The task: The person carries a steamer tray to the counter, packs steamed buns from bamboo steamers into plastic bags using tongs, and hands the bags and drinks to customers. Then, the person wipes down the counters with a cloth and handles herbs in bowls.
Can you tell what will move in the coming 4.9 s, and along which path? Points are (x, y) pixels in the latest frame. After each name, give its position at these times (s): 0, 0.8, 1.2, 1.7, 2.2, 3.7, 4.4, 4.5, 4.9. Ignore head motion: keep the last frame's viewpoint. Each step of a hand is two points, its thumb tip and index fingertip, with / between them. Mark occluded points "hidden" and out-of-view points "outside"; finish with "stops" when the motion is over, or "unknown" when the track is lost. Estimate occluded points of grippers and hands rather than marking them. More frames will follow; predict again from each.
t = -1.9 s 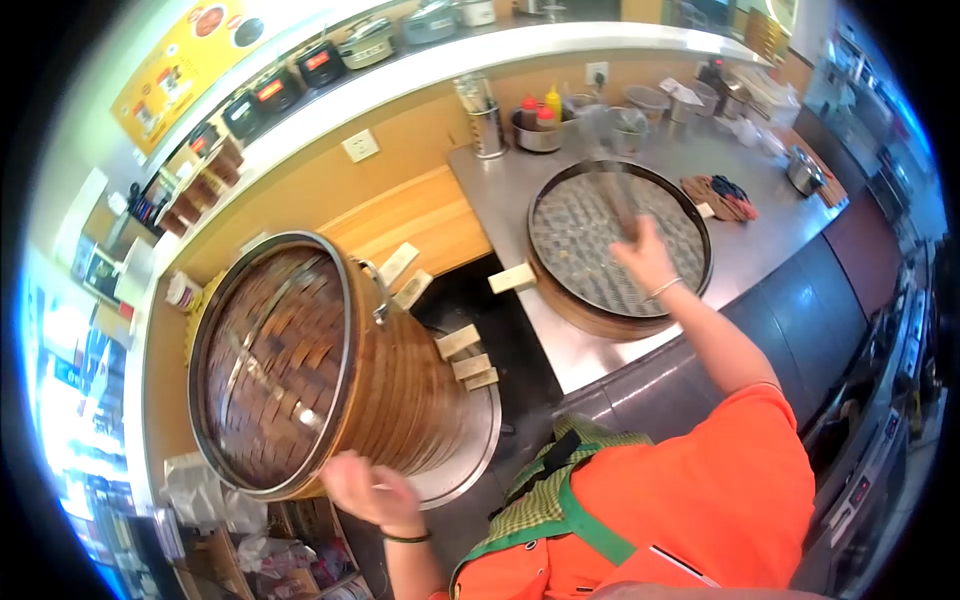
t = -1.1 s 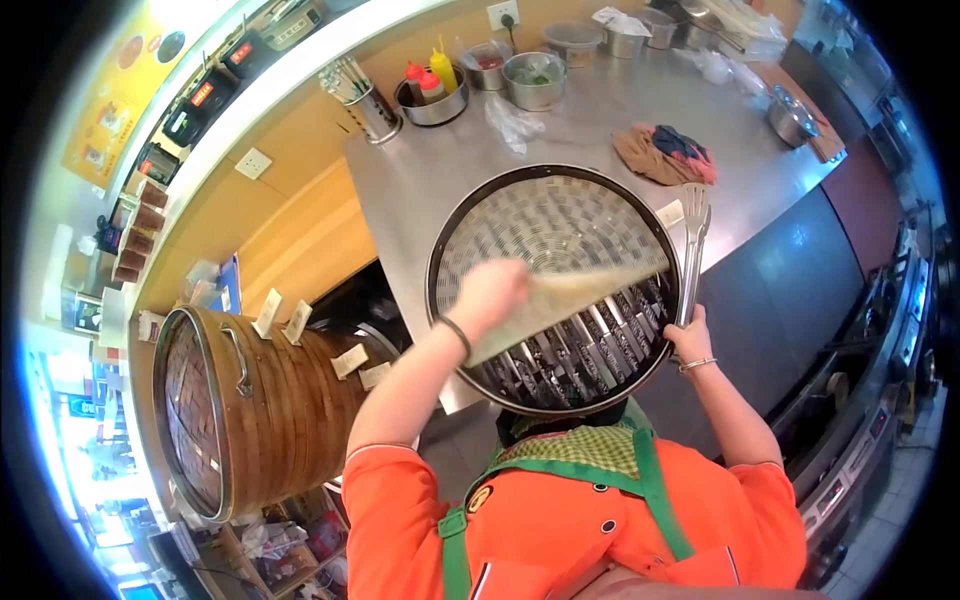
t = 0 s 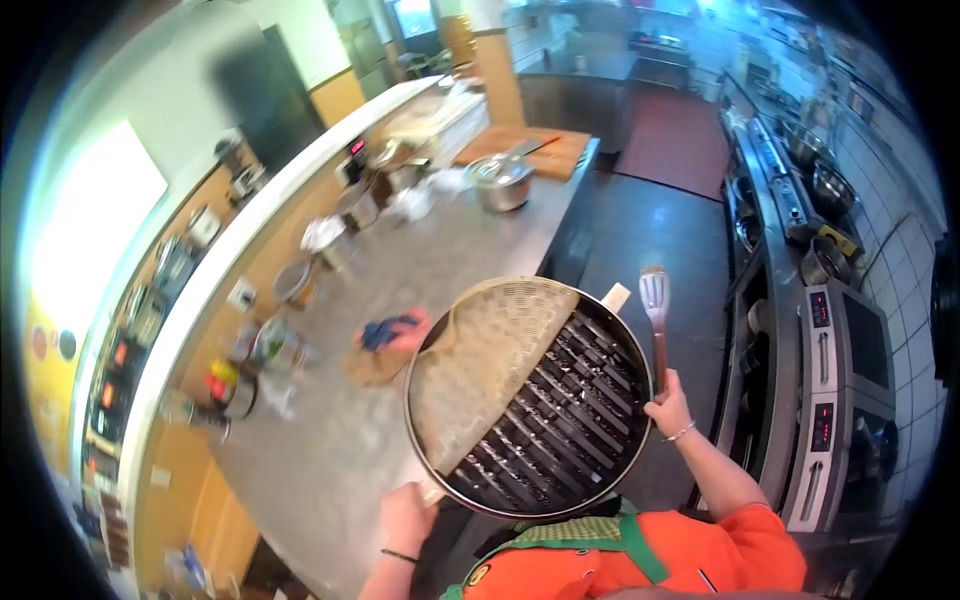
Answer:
metal tongs: (657, 322) (768, 144) (694, 82) (579, 61) (483, 67) (491, 57) (474, 77) stops
empty bamboo steamer tray: (528, 397) (699, 162) (658, 112) (567, 93) (484, 93) (479, 75) stops
round mesh steamer liner: (480, 357) (681, 140) (639, 101) (547, 91) (469, 93) (471, 76) stops
left hand: (432, 504)/(418, 492) (641, 174)/(637, 169) (629, 129)/(624, 127) (561, 113)/(555, 112) (497, 103)/(494, 103) (464, 78)/(463, 78) (447, 79)/(449, 80) (451, 76)/(453, 77) (472, 69)/(474, 72)
right hand: (648, 402)/(658, 372) (759, 180)/(769, 168) (704, 105)/(704, 98) (597, 72)/(594, 67) (503, 73)/(497, 70) (496, 60)/(497, 58) (464, 86)/(469, 84) (464, 89)/(468, 88) (468, 90)/(471, 92)

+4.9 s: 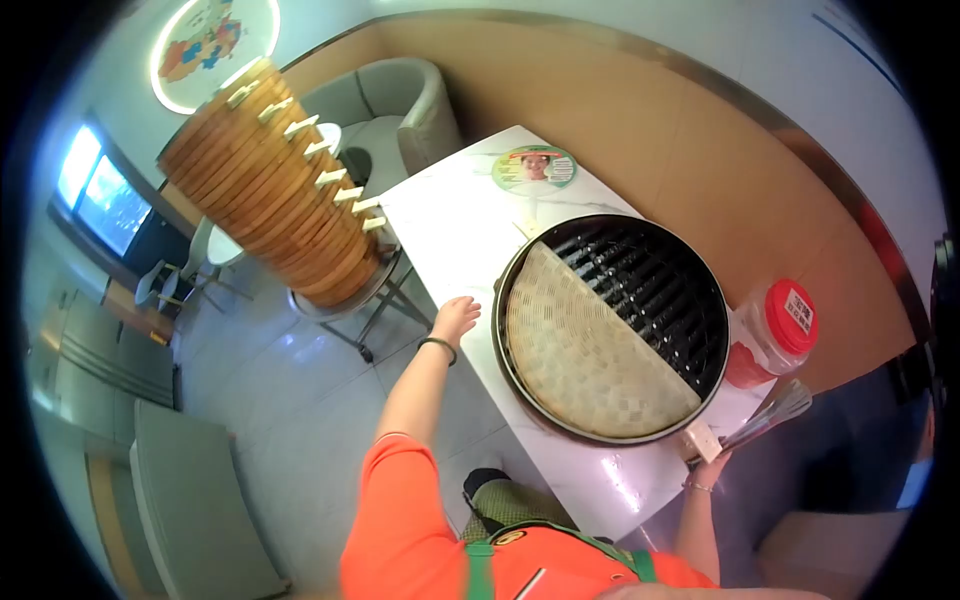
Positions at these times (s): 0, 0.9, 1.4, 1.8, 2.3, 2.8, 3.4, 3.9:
metal tongs: (765, 420) (814, 345) hidden hidden hidden hidden outside outside
empty bamboo steamer tray: (612, 327) (539, 250) (280, 43) (193, 59) (204, 67) (188, 66) hidden hidden
round mesh steamer liner: (582, 352) (511, 282) hidden hidden hidden hidden hidden hidden
left hand: (470, 296)/(474, 299) (454, 151)/(462, 149) (178, 44)/(189, 37) (135, 107)/(144, 103) (164, 139)/(173, 140) unknown
right hand: (711, 442)/(720, 438) (717, 441)/(719, 437) outside (247, 30)/(260, 21) (232, 47)/(240, 44) unknown

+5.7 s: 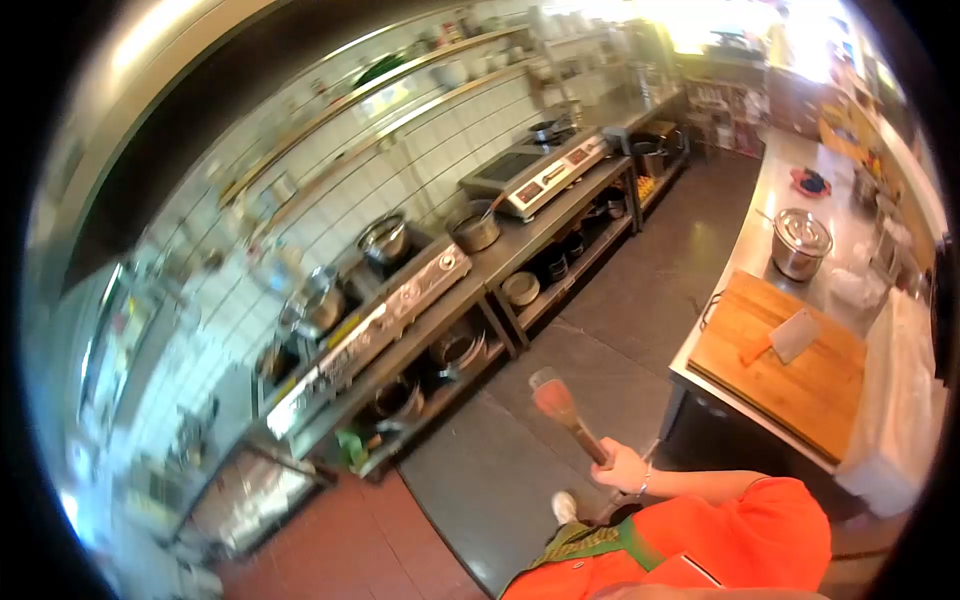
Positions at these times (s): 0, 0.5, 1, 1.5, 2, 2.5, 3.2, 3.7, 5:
metal tongs: hidden (632, 227) (688, 172) (761, 148) (790, 102) (812, 87) (804, 100) (789, 155) hidden
woven bamboo steamer lid: hidden hidden (793, 82) (793, 82) (793, 82) (792, 82) (811, 100) (808, 175) (822, 194)

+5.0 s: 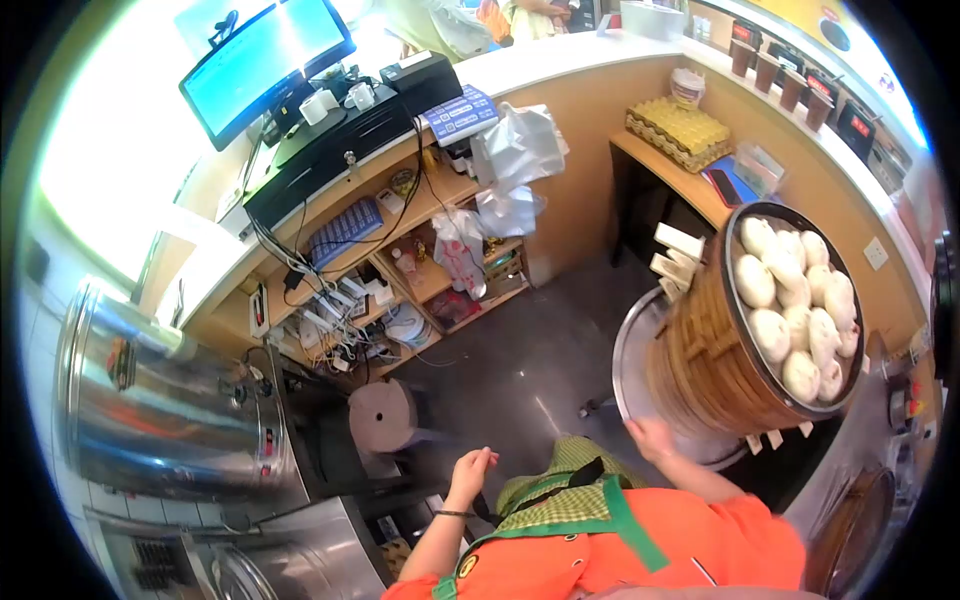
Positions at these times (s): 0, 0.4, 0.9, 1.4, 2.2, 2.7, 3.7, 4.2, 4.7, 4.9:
clear plastic bag: hidden (528, 149) (526, 165) (549, 263) (782, 484) (806, 495) (839, 345) (845, 343) (890, 388) (851, 482)
white steamed bun: (830, 381) (830, 381) (830, 381) (830, 381) (830, 381) (830, 381) (841, 379) (846, 378) (894, 376) (853, 469)
white steamed bun: (847, 339) (847, 339) (847, 339) (847, 339) (847, 339) (847, 339) (852, 351) (857, 347) (899, 401) (855, 487)
left hand: (489, 453)/(496, 463) (409, 397)/(417, 400) (442, 276)/(444, 279) (537, 288)/(554, 273) (743, 532)/(761, 515) (808, 467)/(804, 469) (829, 383)/(840, 363) (836, 386)/(850, 358) (889, 399)/(897, 356) (849, 473)/(850, 457)
right hand: (632, 422)/(634, 422) (526, 168)/(536, 173) (540, 185)/(543, 197) (575, 323)/(588, 301) (762, 537)/(761, 542) (829, 513)/(826, 520) (852, 367)/(852, 336) (858, 359)/(858, 318) (907, 376)/(890, 383) (872, 475)/(850, 485)

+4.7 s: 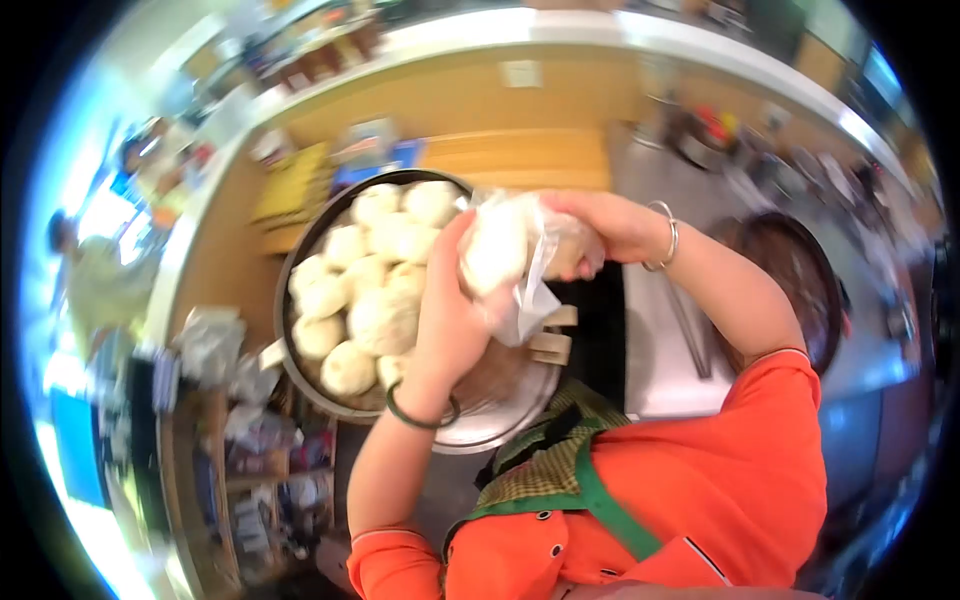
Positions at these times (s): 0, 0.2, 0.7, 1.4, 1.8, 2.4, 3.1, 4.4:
metal tongs: (690, 330) (690, 330) (690, 330) (690, 330) (690, 330) (756, 297) (795, 239) (470, 245)
clear plastic bag: (522, 258) (643, 349) (685, 349) (706, 344) (691, 337) (693, 350) (706, 292) (686, 294)
white steamed bun: (495, 252) (619, 344) (663, 332) (685, 344) (678, 325) (693, 331) (679, 312) (669, 310)
white steamed bun: (562, 247) (655, 348) (689, 343) (711, 338) (702, 338) (707, 341) (693, 281) (688, 274)
large pleated steamed bun: (382, 319) (382, 319) (382, 319) (382, 319) (382, 319) (382, 319) (382, 319) (411, 281)
left hand: (512, 288)/(476, 225) (621, 350)/(618, 320) (658, 343)/(649, 322) (680, 319)/(674, 322) (686, 313)/(674, 291) (701, 282)/(703, 288) (690, 287)/(687, 289) (527, 422)/(525, 400)
right hand: (549, 201)/(536, 237) (671, 314)/(644, 353) (728, 347)/(725, 329) (741, 334)/(734, 325) (725, 342)/(729, 325) (731, 355)/(742, 354) (767, 289)/(776, 279) (539, 268)/(525, 248)

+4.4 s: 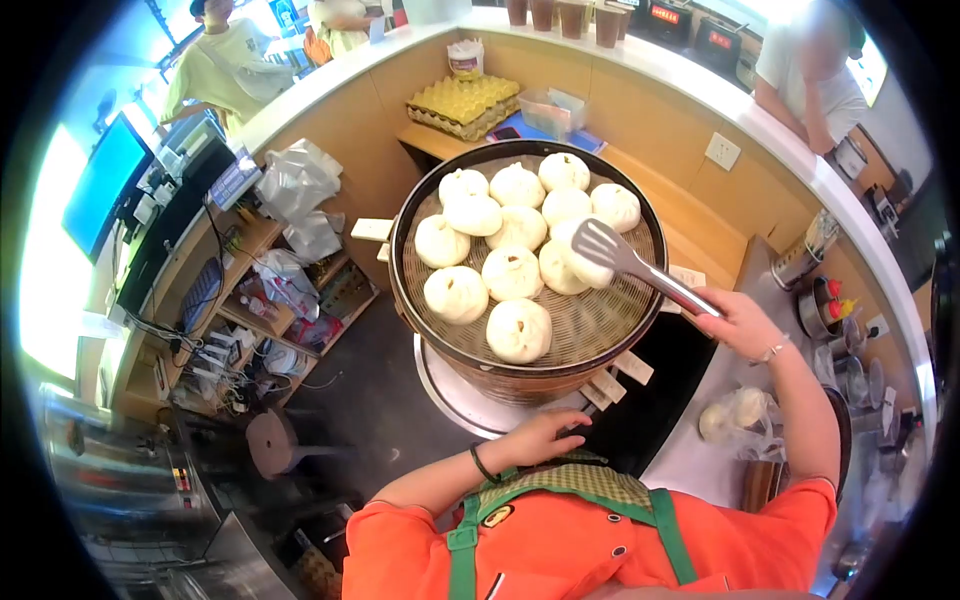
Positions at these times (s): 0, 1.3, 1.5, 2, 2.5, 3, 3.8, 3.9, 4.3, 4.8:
metal tongs: (638, 267) (601, 277) (731, 338) (822, 472) (784, 474) (830, 470) (489, 266) (489, 288) (495, 276) (697, 339)
clear plastic bag: (742, 423) (742, 423) (742, 423) (763, 427) (777, 441) (755, 435) (727, 438) stops
white steamed bun: (717, 424) (717, 424) (717, 424) (717, 424) (730, 441) (723, 440) (707, 438) (707, 438) (707, 438) (728, 441)
white steamed bun: (519, 330) (531, 248) (677, 266) (808, 415) (757, 444) (758, 455) (730, 458) (730, 458) (730, 458) (750, 460)
white steamed bun: (456, 294) (456, 294) (456, 294) (456, 294) (456, 294) (456, 294) (456, 294) (455, 294) (451, 283) (619, 285)
large pleated steamed bun: (578, 261) (578, 304) stops
left hand: (580, 444)/(588, 424) (590, 438)/(600, 423) (658, 423)/(666, 399) (759, 404)/(757, 402) (771, 421)/(775, 414) (741, 444)/(747, 422) (604, 419)/(611, 407) (615, 417)/(621, 406) (623, 426)/(629, 417) (651, 429)/(658, 413)
right hand: (696, 328)/(688, 304) (660, 329)/(657, 347) (741, 396)/(719, 394) (798, 511)/(778, 506) (759, 518)/(775, 510) (817, 525)/(827, 492) (556, 295)/(557, 274) (562, 319)/(563, 282) (558, 287)/(563, 258) (734, 389)/(703, 390)

